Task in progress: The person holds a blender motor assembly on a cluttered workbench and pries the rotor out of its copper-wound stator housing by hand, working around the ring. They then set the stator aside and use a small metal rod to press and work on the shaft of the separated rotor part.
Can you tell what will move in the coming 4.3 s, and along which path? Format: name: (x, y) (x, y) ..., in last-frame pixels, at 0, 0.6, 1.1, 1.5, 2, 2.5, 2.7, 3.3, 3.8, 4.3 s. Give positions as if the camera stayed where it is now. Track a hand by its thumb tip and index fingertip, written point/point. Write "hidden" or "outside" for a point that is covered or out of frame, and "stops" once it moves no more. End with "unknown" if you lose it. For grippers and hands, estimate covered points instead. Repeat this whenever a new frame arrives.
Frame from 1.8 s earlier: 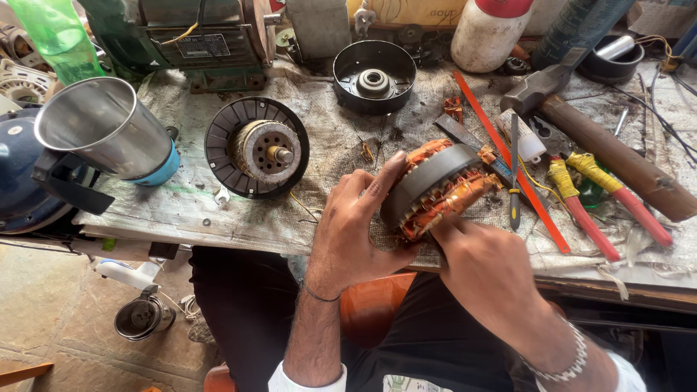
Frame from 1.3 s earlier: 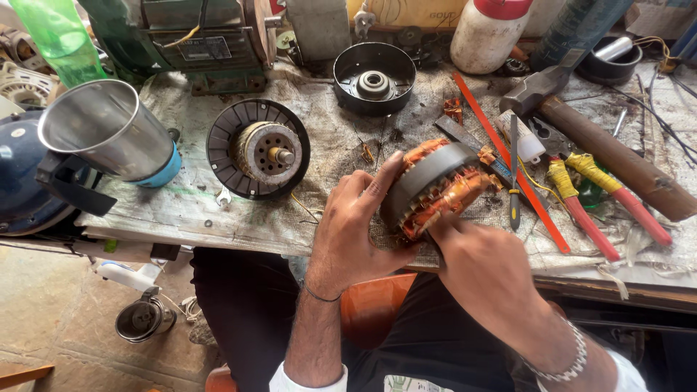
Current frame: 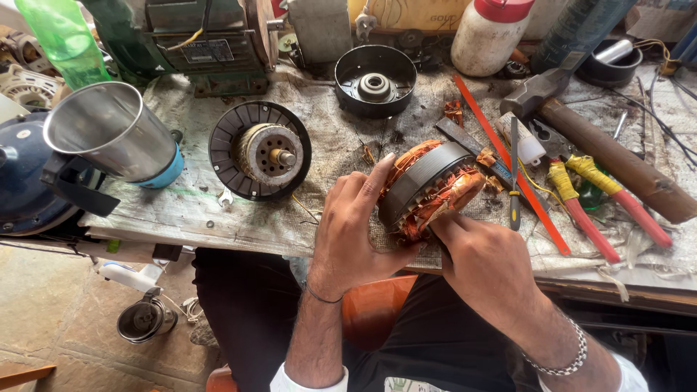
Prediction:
left hand: (413, 242)/(387, 155) (416, 250)/(399, 156) (415, 250)/(398, 156) (412, 248)/(395, 153) (414, 246)/(395, 155) (423, 257)/(386, 154) (423, 251)/(390, 165) (424, 251)/(392, 165) (424, 254)/(392, 167) (421, 250)/(391, 166)
right hand: (443, 248)/(438, 227) (459, 251)/(442, 225) (459, 257)/(445, 233) (450, 252)/(444, 234) (449, 245)/(445, 228) (442, 247)/(440, 229) stops

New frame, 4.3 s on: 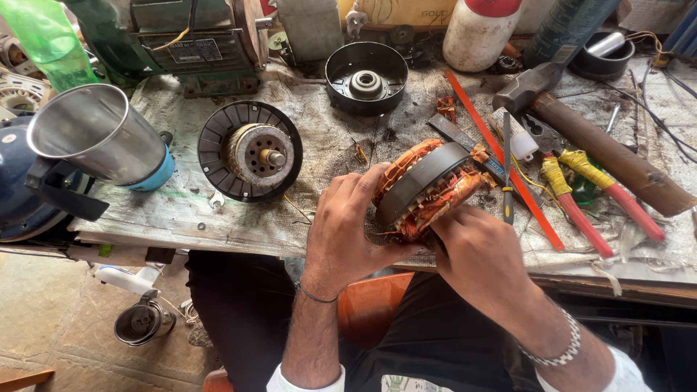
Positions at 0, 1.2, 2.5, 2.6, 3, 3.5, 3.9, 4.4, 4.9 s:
folded black sandpaper sheet: (439, 243) (433, 243) (428, 248) (425, 244) (422, 246) (424, 246) (424, 247) (430, 247) (433, 248)

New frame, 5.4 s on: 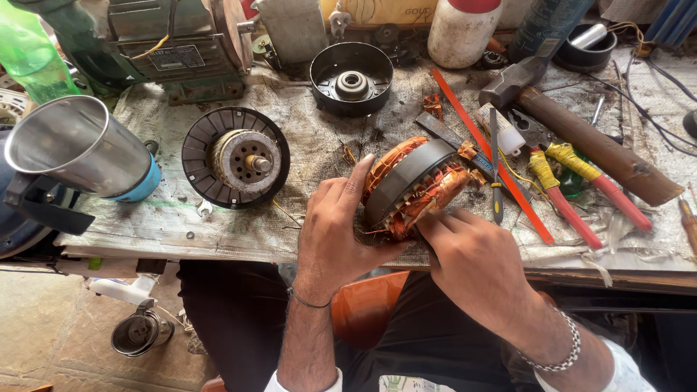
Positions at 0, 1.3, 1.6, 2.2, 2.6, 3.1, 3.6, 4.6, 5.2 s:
folded black sandpaper sheet: (427, 244) (444, 239) (435, 241) (441, 236) (440, 233) (442, 238) (440, 238) (445, 236) (430, 239)
right hand: (435, 243)/(427, 227) (439, 234)/(435, 215) (438, 240)/(431, 221) (437, 237)/(433, 219) (438, 234)/(435, 218) (439, 240)/(436, 224) (431, 234)/(429, 222) (427, 232)/(423, 220) (433, 230)/(433, 228)

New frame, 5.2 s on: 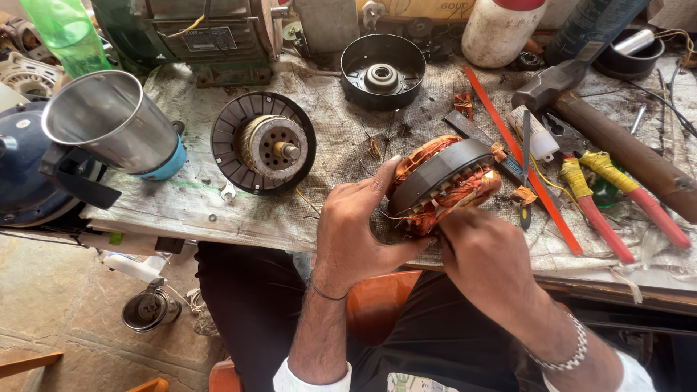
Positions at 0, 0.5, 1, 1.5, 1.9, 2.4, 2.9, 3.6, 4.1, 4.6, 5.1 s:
copper-wound motor stator: (444, 183) (445, 180) (446, 185) (444, 187) (442, 181) (446, 181) (444, 184) (450, 193) (451, 191) (460, 191) (451, 189)
folded black sandpaper sheet: (446, 241) (450, 239) (451, 245) (454, 244) (448, 241) (455, 245) (448, 250) (438, 257) (437, 256) hidden hidden
left hand: (417, 237)/(394, 157) (417, 237)/(393, 153) (419, 240)/(398, 155) (419, 240)/(395, 156) (417, 237)/(387, 150) (419, 236)/(386, 148) (409, 243)/(392, 160) (409, 243)/(395, 162) (409, 245)/(396, 163) (421, 242)/(400, 158) (412, 238)/(377, 155)
right hand: (450, 232)/(451, 230) (456, 241)/(446, 219) (449, 242)/(447, 222) (451, 239)/(445, 224) (454, 240)/(447, 218) (459, 247)/(450, 226) (457, 246)/(448, 242) (460, 260)/(450, 245) (466, 264)/(458, 251) (475, 265)/(461, 249) (461, 246)/(447, 241)

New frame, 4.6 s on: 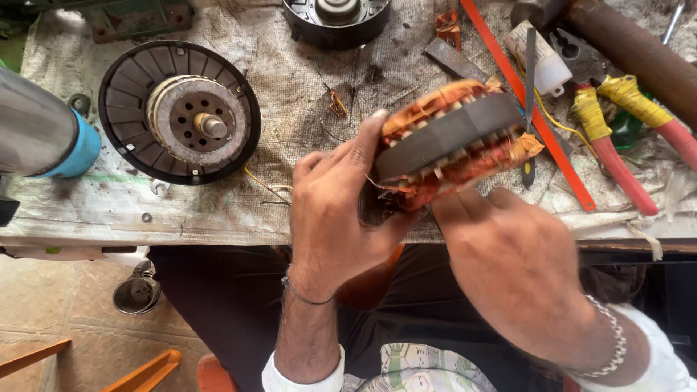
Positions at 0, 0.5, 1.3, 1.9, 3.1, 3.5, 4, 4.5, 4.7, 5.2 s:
copper-wound motor stator: (449, 142) (437, 141) (440, 136) (433, 137) (435, 138) (420, 146) stops
folded black sandpaper sheet: hidden hidden (453, 213) (433, 211) (431, 205) (429, 213) (427, 211) (423, 212) (428, 209) (423, 200)
left hand: (408, 206)/(372, 111) (396, 204)/(343, 112) (416, 216)/(363, 115) (409, 208)/(363, 117) (408, 203)/(365, 114) (396, 208)/(355, 123) (407, 212)/(365, 114) stops
right hand: (469, 223)/(453, 207) (453, 204)/(436, 200) (455, 217)/(442, 197) (436, 202)/(441, 198) (447, 210)/(438, 188) (443, 225)/(429, 191) (445, 206)/(426, 182) (451, 214)/(436, 194) (448, 207)/(431, 191) (446, 198)/(434, 188)

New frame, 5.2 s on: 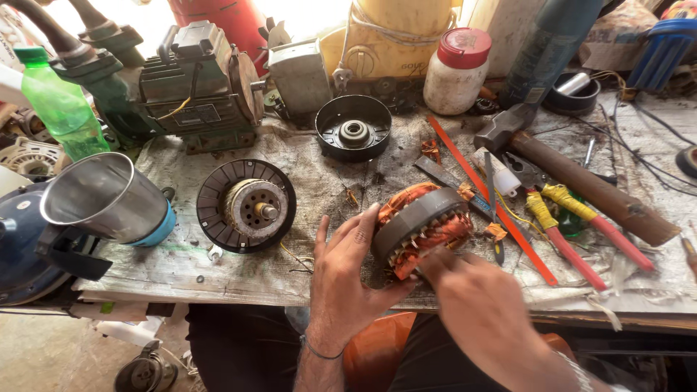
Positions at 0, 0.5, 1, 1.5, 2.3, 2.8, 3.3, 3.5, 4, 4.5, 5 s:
copper-wound motor stator: (421, 229) (418, 232) (413, 231) (409, 219) (406, 212) (408, 210) (395, 200) (382, 195) (375, 199) (381, 199) (381, 199)
folded black sandpaper sheet: (426, 281) (443, 280) (420, 288) (473, 258) (578, 169) (597, 178) (580, 184) (573, 184) (561, 186) (471, 190) (382, 209)
left hand: (412, 284)/(370, 203) (407, 279)/(371, 209) (397, 285)/(365, 213) (399, 270)/(354, 205) (400, 264)/(355, 196) (401, 247)/(378, 195) (374, 199)/(328, 161) (354, 182)/(321, 169) (348, 187)/(312, 158) (305, 207)/(203, 159) (291, 198)/(205, 171)
right hand: (446, 279)/(435, 271) (428, 284)/(421, 274) (440, 287)/(420, 270) (478, 278)/(451, 260) (583, 197)/(610, 169) (592, 213)/(621, 206) (580, 211)/(610, 196) (577, 212)/(604, 196) (567, 209)/(572, 194) (427, 268)/(458, 181) (420, 238)/(368, 210)

